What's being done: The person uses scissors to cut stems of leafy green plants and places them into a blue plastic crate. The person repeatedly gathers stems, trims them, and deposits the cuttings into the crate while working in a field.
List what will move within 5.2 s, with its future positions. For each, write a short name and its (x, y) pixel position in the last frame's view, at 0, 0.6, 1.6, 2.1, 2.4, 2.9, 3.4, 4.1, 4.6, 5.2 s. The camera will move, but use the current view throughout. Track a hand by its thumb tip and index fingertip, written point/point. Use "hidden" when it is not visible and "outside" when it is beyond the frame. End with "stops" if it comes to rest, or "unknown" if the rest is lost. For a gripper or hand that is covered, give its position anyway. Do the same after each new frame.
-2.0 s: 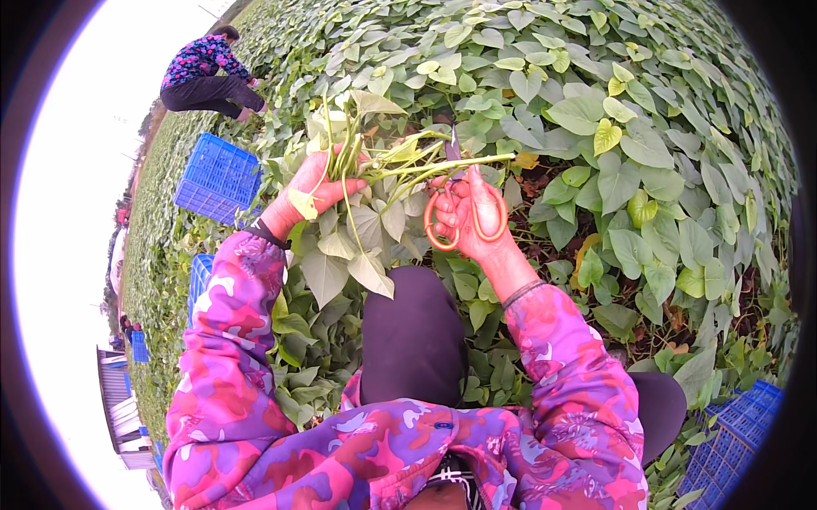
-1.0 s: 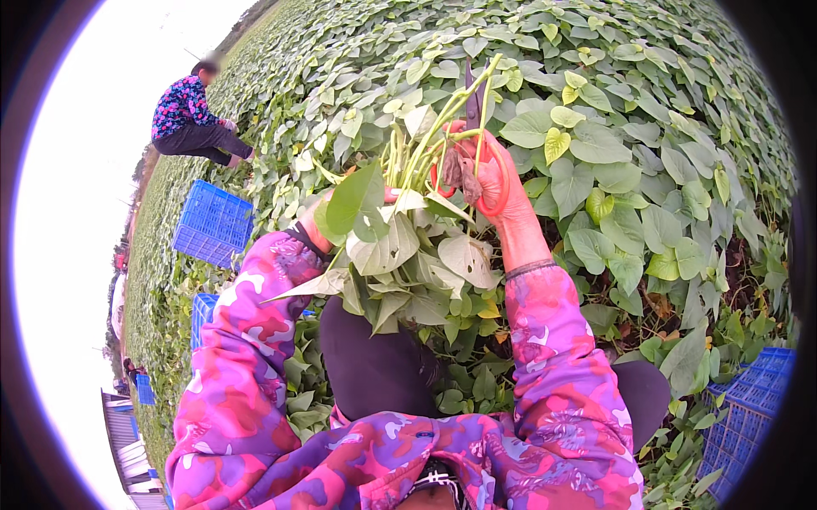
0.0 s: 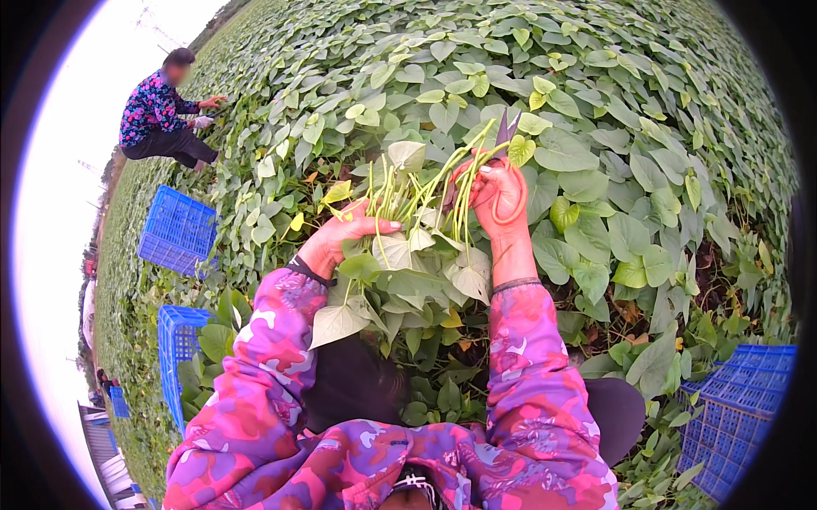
orange-handled scissors: (499, 163) (509, 159) (454, 104) (397, 181) (402, 178) (411, 179) (515, 150) (650, 406) (572, 359) (551, 351)
bunch of leafy green stems: (398, 236) (324, 222) (317, 257) (273, 352) (251, 340) (275, 339) (254, 346) hidden hidden hidden
left hand: (395, 225)/(401, 204) (335, 203)/(346, 168) (284, 259)/(277, 242) (242, 346)/(241, 340) (211, 336)/(220, 331) (240, 313)/(242, 316) (203, 336)/(197, 327) (313, 252)/(316, 237) (595, 325)/(599, 320) (533, 271)/(536, 270)
right hand: (490, 163)/(476, 152) (481, 168)/(487, 141) (428, 121)/(426, 99) (388, 204)/(384, 180) (393, 203)/(388, 178) (404, 202)/(398, 181) (498, 179)/(498, 151) (644, 402)/(644, 390) (576, 343)/(557, 350) (568, 333)/(541, 346)

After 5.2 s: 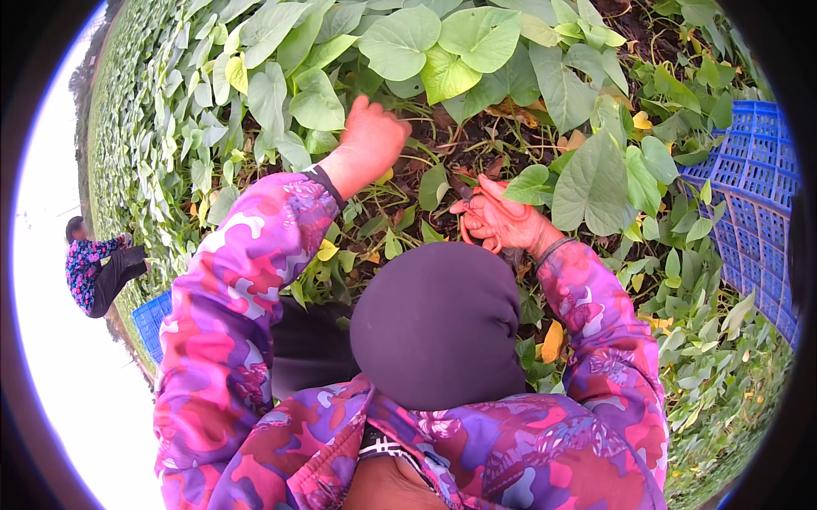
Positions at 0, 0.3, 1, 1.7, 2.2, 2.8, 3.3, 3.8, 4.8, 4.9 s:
orange-handled scissors: (472, 207) (471, 204) (563, 175) (489, 163) (652, 194) (462, 116) (499, 172) (526, 158) (531, 193) (533, 194)
bunch of leafy stems with a brown leaf: hidden hidden (418, 50) (377, 66) (330, 69) (363, 52) (404, 89) (400, 103) (430, 165) (433, 166)
left hand: (385, 142)/(391, 136) (378, 145)/(386, 140) (439, 81)/(463, 58) (404, 108)/(427, 85) (356, 23)/(363, 1) (439, 46)/(438, 41) (435, 81)/(439, 62) (430, 105)/(431, 88) (460, 169)/(467, 154) (461, 169)/(468, 154)
right hand: (483, 174)/(454, 209) (470, 179)/(449, 201) (573, 148)/(539, 161) (479, 127)/(480, 153) (669, 177)/(641, 163) (445, 112)/(460, 115) (483, 174)/(483, 177) (530, 136)/(509, 146) (546, 176)/(510, 180) (547, 177)/(514, 180)

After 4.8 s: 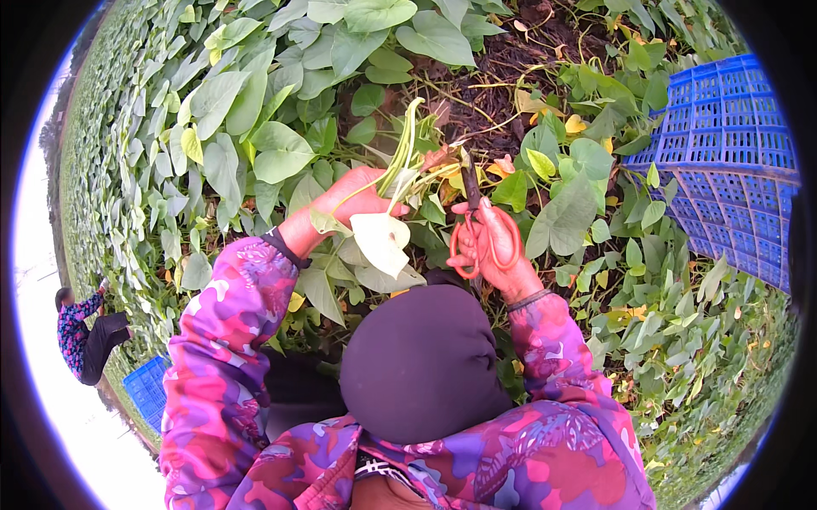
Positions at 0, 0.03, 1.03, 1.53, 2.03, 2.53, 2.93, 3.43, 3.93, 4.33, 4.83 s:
orange-handled scissors: (477, 219) (479, 220) (645, 120) (573, 137) (571, 122) (612, 104) (611, 128) (629, 57) (438, 99) (352, 140) (352, 134)
bunch of leafy stems with a brown leaf: (377, 210) (380, 211) (197, 220) (294, 180) (312, 174) (317, 171) (302, 168) (198, 146) (323, 91) (244, 117) (249, 134)
left hand: (405, 210)/(410, 194) (406, 210)/(411, 193) (209, 201)/(205, 167) (328, 191)/(330, 152) (344, 185)/(348, 150) (352, 182)/(351, 149) (340, 164)/(340, 135) (224, 103)/(221, 68) (336, 69)/(346, 40) (268, 93)/(277, 66) (259, 121)/(275, 96)
right hand: (488, 200)/(455, 211) (489, 201)/(459, 210) (625, 103)/(639, 98) (574, 156)/(585, 144) (565, 147)/(579, 121) (606, 107)/(622, 110) (584, 139)/(607, 120) (613, 46)/(604, 42) (342, 102)/(340, 102) (334, 147)/(343, 144) (336, 108)/(341, 136)

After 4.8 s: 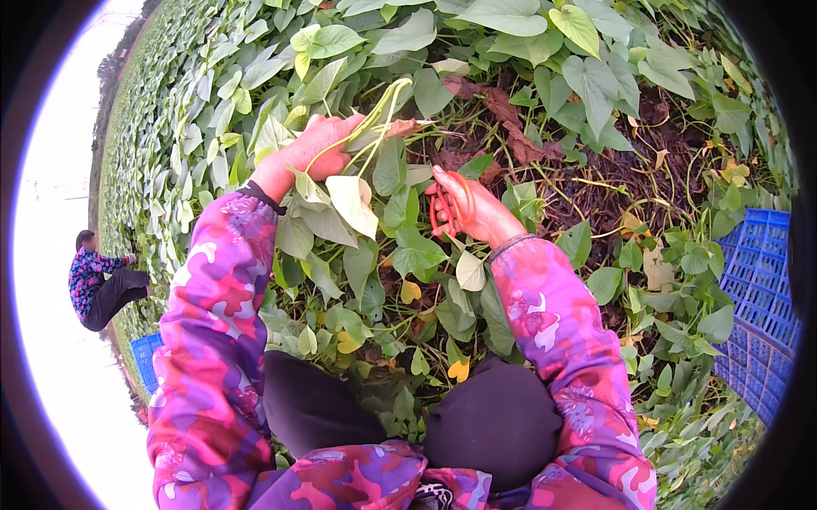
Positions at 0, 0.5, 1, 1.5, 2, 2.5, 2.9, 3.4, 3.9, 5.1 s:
orange-handled scissors: (446, 198) (445, 190) (470, 203) (456, 264) (440, 325) (416, 360) (456, 332) (453, 316) (459, 312) (463, 313)
bunch of leafy stems with a brown leaf: (332, 166) (344, 169) (327, 152) (270, 244) (371, 257) (405, 288) (354, 285) (368, 295) (374, 298) (359, 305)
left hand: (346, 154)/(369, 130) (357, 162)/(374, 130) (340, 131)/(338, 108) (290, 173)/(296, 144) (389, 238)/(393, 237) (422, 277)/(421, 276) (357, 270)/(370, 250) (391, 291)/(397, 240) (391, 283)/(396, 256) (372, 285)/(375, 269)
right hand: (437, 167)/(431, 194) (438, 162)/(429, 185) (447, 180)/(443, 195) (377, 323)/(388, 309) (431, 341)/(430, 332) (399, 363)/(399, 350) (452, 320)/(433, 336) (448, 291)/(434, 316) (451, 287)/(442, 310) (446, 302)/(455, 317)

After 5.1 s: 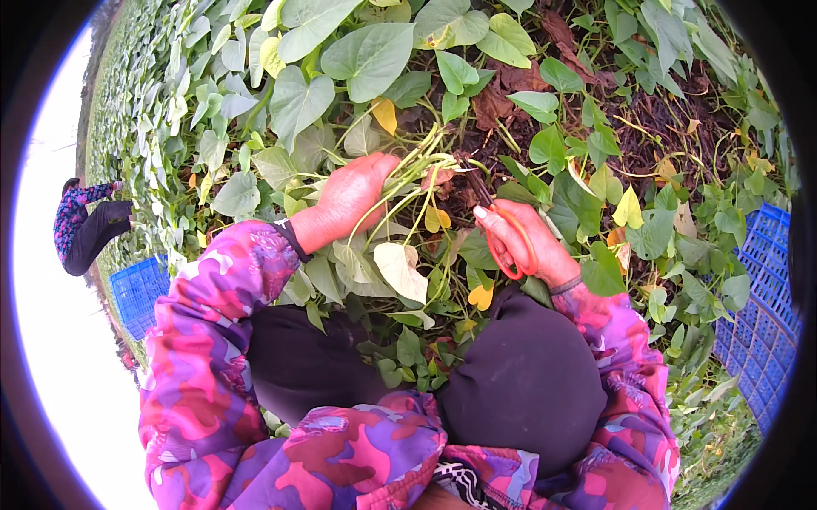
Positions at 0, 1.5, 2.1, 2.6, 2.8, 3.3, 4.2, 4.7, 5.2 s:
orange-handled scissors: (498, 227) (437, 162) (432, 130) (402, 107) (411, 140) (396, 213) (418, 198) (446, 183) (399, 115)
bunch of leafy stems with a brown leaf: (373, 210) (319, 136) (285, 148) (245, 200) (213, 233) (276, 187) (301, 189) (278, 199) (193, 236)
left hand: (390, 189)/(396, 170) (345, 121)/(354, 111) (294, 139)/(313, 122) (254, 207)/(269, 191) (225, 249)/(240, 229) (311, 190)/(337, 157) (305, 190)/(315, 179) (297, 193)/(303, 171) (198, 230)/(200, 202)
right hand: (482, 210)/(486, 232) (430, 125)/(414, 157) (407, 105)/(415, 132) (379, 86)/(388, 102) (385, 132)/(395, 140) (387, 209)/(394, 205) (402, 170)/(390, 202) (422, 158)/(421, 177) (384, 110)/(399, 114)

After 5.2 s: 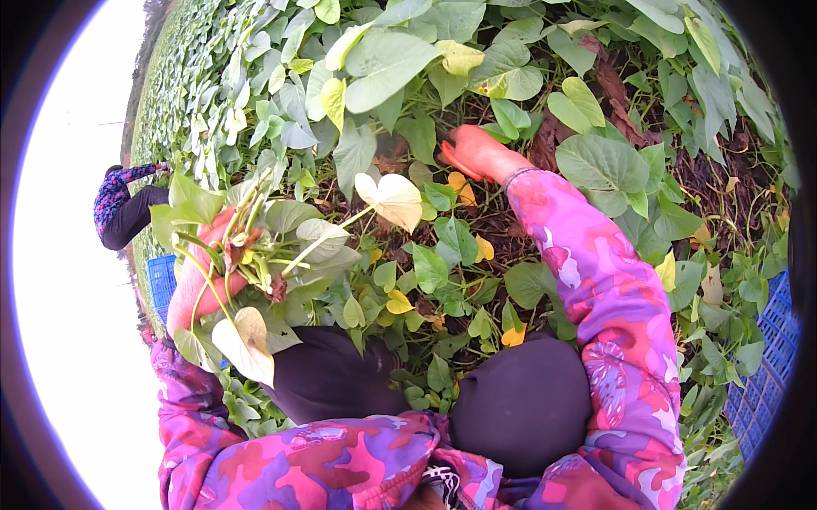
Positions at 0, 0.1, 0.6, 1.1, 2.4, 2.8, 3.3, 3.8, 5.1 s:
orange-handled scissors: (454, 156) (445, 168) (444, 183) (485, 152) (215, 167) (96, 95) (102, 277) (87, 254) (202, 203)
bunch of leafy stems with a brown leaf: (249, 255) (255, 276) (328, 160) (335, 166) (159, 305) (201, 330) (210, 362) (195, 372) (259, 358)
left hand: (255, 249)/(259, 223) (269, 273)/(265, 255) (341, 156)/(346, 141) (332, 175)/(338, 152) (182, 316)/(154, 302) (184, 315)/(162, 293) (202, 368)/(146, 279) (203, 365)/(165, 364) (227, 371)/(225, 368)
right hand: (441, 150)/(455, 154) (434, 162)/(446, 160) (443, 173)/(447, 173) (453, 140)/(467, 150) (181, 191)/(213, 157) (108, 139)/(85, 91) (107, 305)/(95, 254) (83, 277)/(90, 234) (193, 231)/(208, 195)

